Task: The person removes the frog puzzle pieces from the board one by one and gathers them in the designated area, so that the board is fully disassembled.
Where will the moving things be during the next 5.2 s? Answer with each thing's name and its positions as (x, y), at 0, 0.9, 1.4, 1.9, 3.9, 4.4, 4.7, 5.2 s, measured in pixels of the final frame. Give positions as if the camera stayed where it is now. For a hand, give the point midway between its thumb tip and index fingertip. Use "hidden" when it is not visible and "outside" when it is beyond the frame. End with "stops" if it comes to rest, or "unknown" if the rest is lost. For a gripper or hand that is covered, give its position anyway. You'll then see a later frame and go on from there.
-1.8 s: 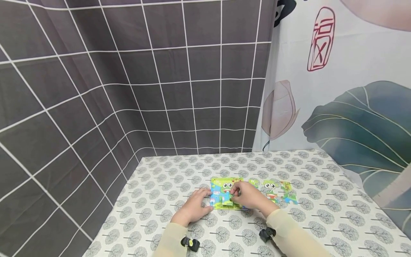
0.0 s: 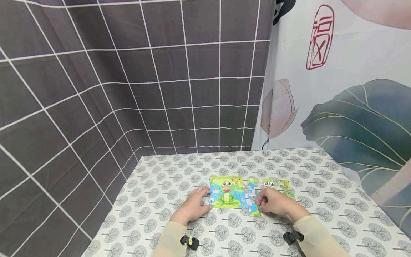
right hand: (263, 211) (263, 209) (248, 202) (235, 200) (233, 198) (233, 197) stops

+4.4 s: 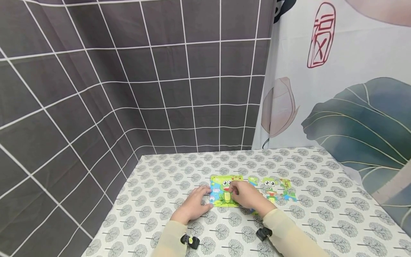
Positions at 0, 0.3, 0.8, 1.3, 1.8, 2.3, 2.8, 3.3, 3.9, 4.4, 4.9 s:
green frog belly puzzle piece: (227, 199) (227, 198) (230, 197) (239, 197) (253, 200) (264, 203) (274, 209) stops
right hand: (234, 196) (234, 195) (236, 194) (245, 194) (260, 196) (272, 201) (282, 207) (281, 208) (282, 208) (273, 202) (255, 197)

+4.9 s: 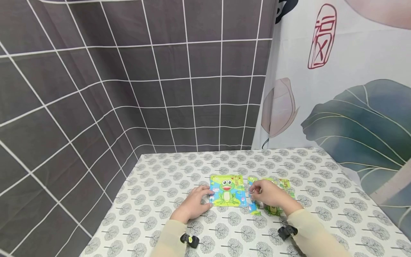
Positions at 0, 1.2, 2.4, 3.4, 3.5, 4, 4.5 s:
blue corner puzzle piece with green lily pad: (239, 201) (239, 200) (238, 199) (238, 198) (239, 197) (247, 196) (259, 199)
right hand: (254, 197) (243, 200) (244, 200) (246, 196) (246, 195) (253, 194) (266, 198)

